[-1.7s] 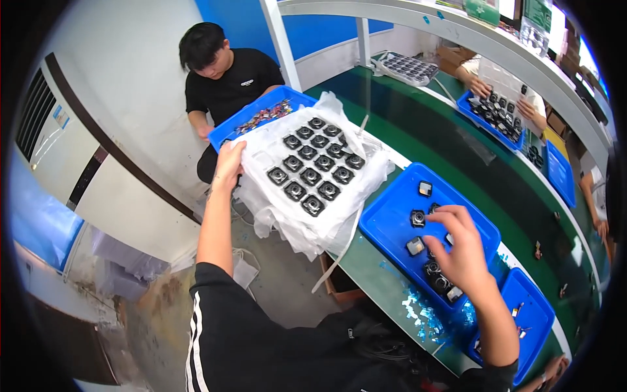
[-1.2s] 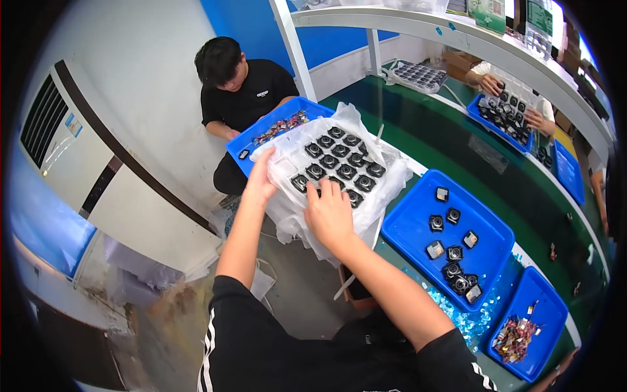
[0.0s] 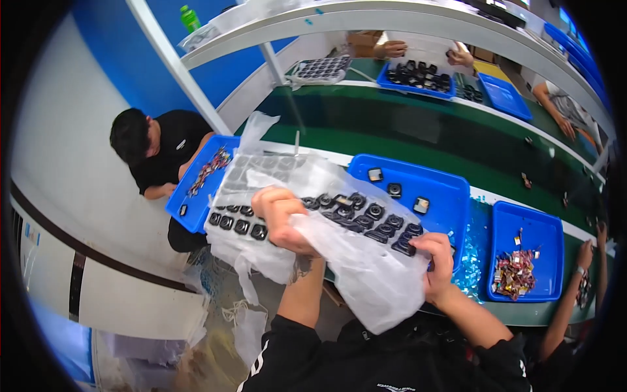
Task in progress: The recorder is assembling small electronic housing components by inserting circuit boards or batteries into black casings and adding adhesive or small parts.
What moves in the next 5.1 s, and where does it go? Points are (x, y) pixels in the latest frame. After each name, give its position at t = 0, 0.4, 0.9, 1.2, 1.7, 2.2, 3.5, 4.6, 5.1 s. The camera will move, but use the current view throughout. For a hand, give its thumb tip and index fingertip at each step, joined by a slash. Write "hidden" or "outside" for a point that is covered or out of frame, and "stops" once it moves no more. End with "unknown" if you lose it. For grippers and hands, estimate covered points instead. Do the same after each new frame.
clear plastic casing tray: (353, 220) (438, 195) (432, 231) (305, 376) (337, 327) hidden hidden hidden hidden
white foam wrapping sheet: (362, 265) (458, 170) (419, 170) (343, 305) (311, 348) (458, 350) hidden hidden hidden
clear plastic casing tray: (250, 201) (250, 201) (250, 201) (250, 201) (250, 201) (250, 201) (250, 201) (253, 205) (257, 217)
white foam wrapping sheet: (257, 174) (257, 174) (257, 174) (257, 174) (257, 174) (257, 174) (257, 174) (264, 146) (251, 158)
left hand: (277, 236)/(299, 217) (393, 111)/(380, 130) (256, 267)/(229, 231) (248, 390)/(266, 336) (299, 371)/(307, 360) (300, 290)/(302, 286) (192, 252)/(189, 251) (200, 205)/(209, 207) (211, 234)/(222, 227)
right hand: (409, 258)/(414, 245) (468, 217)/(465, 205) (480, 232)/(478, 221) (403, 327)/(394, 322) (335, 376)/(333, 374) (462, 384)/(468, 374) (441, 351)/(447, 316) (313, 125)/(317, 123) (248, 264)/(229, 230)

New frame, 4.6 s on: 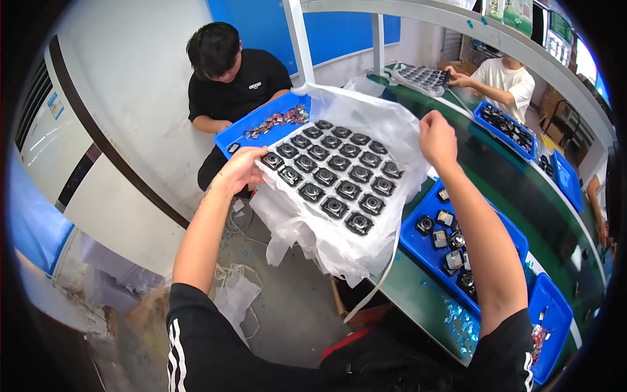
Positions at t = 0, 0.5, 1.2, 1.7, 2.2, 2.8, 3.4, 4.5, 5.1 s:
clear plastic casing tray: (333, 171) (360, 184) (472, 248) (514, 219) (510, 216) (518, 209) (504, 126) (502, 228) (514, 203)
white foam wrapping sheet: (367, 118) (367, 120) (476, 252) (510, 223) (477, 190) (512, 232) (560, 210) (511, 207) (536, 193)
left hand: (266, 147)/(273, 153) (278, 181)/(293, 179) (410, 207)/(386, 188) (488, 114)/(463, 111) (423, 115)/(424, 82) (490, 100)/(482, 93) (479, 202)/(476, 185) (458, 198)/(450, 188) (445, 209)/(439, 185)
right hand: (423, 122)/(426, 123) (309, 234)/(311, 184) (503, 300)/(517, 275) (570, 220)/(561, 205) (543, 194)/(537, 192) (586, 190)/(574, 187) unknown

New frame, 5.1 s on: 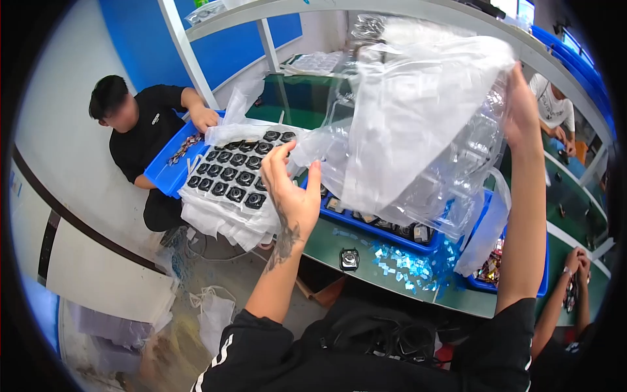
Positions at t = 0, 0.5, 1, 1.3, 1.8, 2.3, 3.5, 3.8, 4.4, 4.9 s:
clear plastic casing tray: (416, 137) (253, 271) (254, 356) (255, 357) (313, 288) hidden hidden hidden hidden hidden
white foam wrapping sheet: (411, 113) (275, 188) (253, 364) (243, 365) (319, 355) outside hidden hidden hidden hidden
clear plastic casing tray: (238, 169) (238, 169) (238, 169) (238, 169) (238, 169) (238, 169) (238, 169) (241, 168) (239, 169) (272, 167)
white foam wrapping sheet: hidden hidden hidden hidden hidden hidden (254, 152) (237, 135) (240, 135) (270, 180)
left hand: (313, 163)/(298, 145) (245, 229)/(283, 198) (193, 329)/(217, 306) (192, 356)/(212, 336) (265, 295)/(272, 288) (265, 273)/(259, 271) (395, 196)/(392, 176) (199, 167)/(198, 168) (186, 162)/(188, 173) (202, 183)/(208, 187)
right hand: (513, 61)/(492, 55) outside outside outside (422, 372)/(407, 383) outside (560, 308)/(561, 296) (336, 237)/(340, 235) (273, 174)/(287, 177) (341, 151)/(344, 153)

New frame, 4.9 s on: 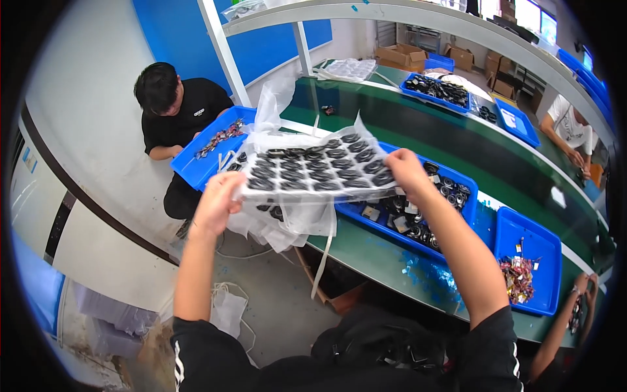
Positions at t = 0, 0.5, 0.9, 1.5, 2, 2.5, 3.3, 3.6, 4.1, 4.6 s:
clear plastic casing tray: (315, 169) (385, 197) (417, 171) (432, 151) (432, 150) (424, 158) (271, 230) (321, 333) hidden hidden
white foam wrapping sheet: (313, 181) (406, 218) (431, 163) (441, 144) (436, 149) (429, 157) (258, 245) (289, 337) (335, 326) (386, 308)
left hand: (245, 177)/(250, 181) (389, 212)/(390, 214) (366, 124)/(356, 119) (385, 96)/(377, 94) (383, 87)/(361, 78) (381, 132)/(378, 134) (194, 310)/(194, 290) (267, 376)/(267, 367) (324, 300)/(327, 276) (351, 350)/(360, 335)
right hand: (383, 161)/(385, 162) (410, 239)/(411, 205) (478, 176)/(466, 165) (498, 160)/(472, 170) (507, 127)/(492, 144) (465, 173)/(459, 160) (420, 284)/(419, 239) (410, 373)/(389, 347) (424, 390)/(405, 365) (393, 364)/(403, 325)

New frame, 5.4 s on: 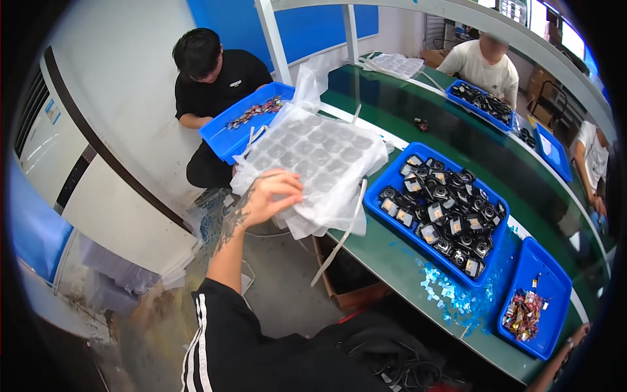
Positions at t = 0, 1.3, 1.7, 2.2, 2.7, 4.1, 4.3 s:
clear plastic casing tray: (313, 159) (336, 151) (339, 144) (402, 170) (467, 220) (519, 176) (511, 173)
white foam wrapping sheet: (313, 159) (335, 133) (351, 135) (415, 162) (467, 208) (514, 150) (510, 147)
left hand: (311, 196)/(310, 188) (275, 145)/(266, 148) (275, 114)/(284, 118) (323, 225)/(298, 190) (423, 260)/(416, 238) (492, 52)/(480, 48) (482, 46)/(469, 45)
right hand: outside (354, 170)/(335, 154) (321, 182)/(336, 157) (473, 203)/(457, 182) (459, 305)/(478, 239) (540, 101)/(528, 98) (530, 103)/(519, 102)

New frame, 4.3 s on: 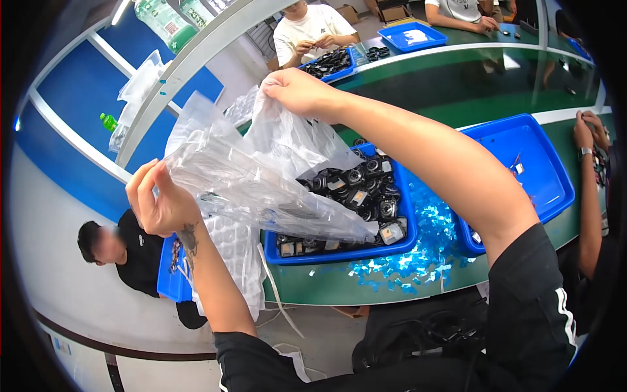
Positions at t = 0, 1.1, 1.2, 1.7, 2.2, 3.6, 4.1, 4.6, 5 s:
clear plastic casing tray: (265, 191) (224, 197) (230, 214) (234, 218) (220, 211) (277, 217) (173, 230) (304, 355) (332, 301)
white foam wrapping sheet: (284, 142) (245, 117) (240, 120) (247, 143) (260, 128) (196, 116) (110, 224) (297, 375) (363, 308)
small black casing: hidden (375, 136) (375, 136) (375, 136) (375, 136) (375, 136) (375, 136) (397, 132) (254, 273)
left hand: (159, 158)/(159, 164) (126, 220)/(144, 192) (136, 237)/(142, 215) (153, 229)/(113, 209) (145, 227)/(133, 204) (212, 126)/(165, 104) (91, 313)/(82, 300) (286, 371)/(269, 366) (340, 311)/(338, 300)
right hand: (265, 90)/(263, 98) outside outside outside outside unknown

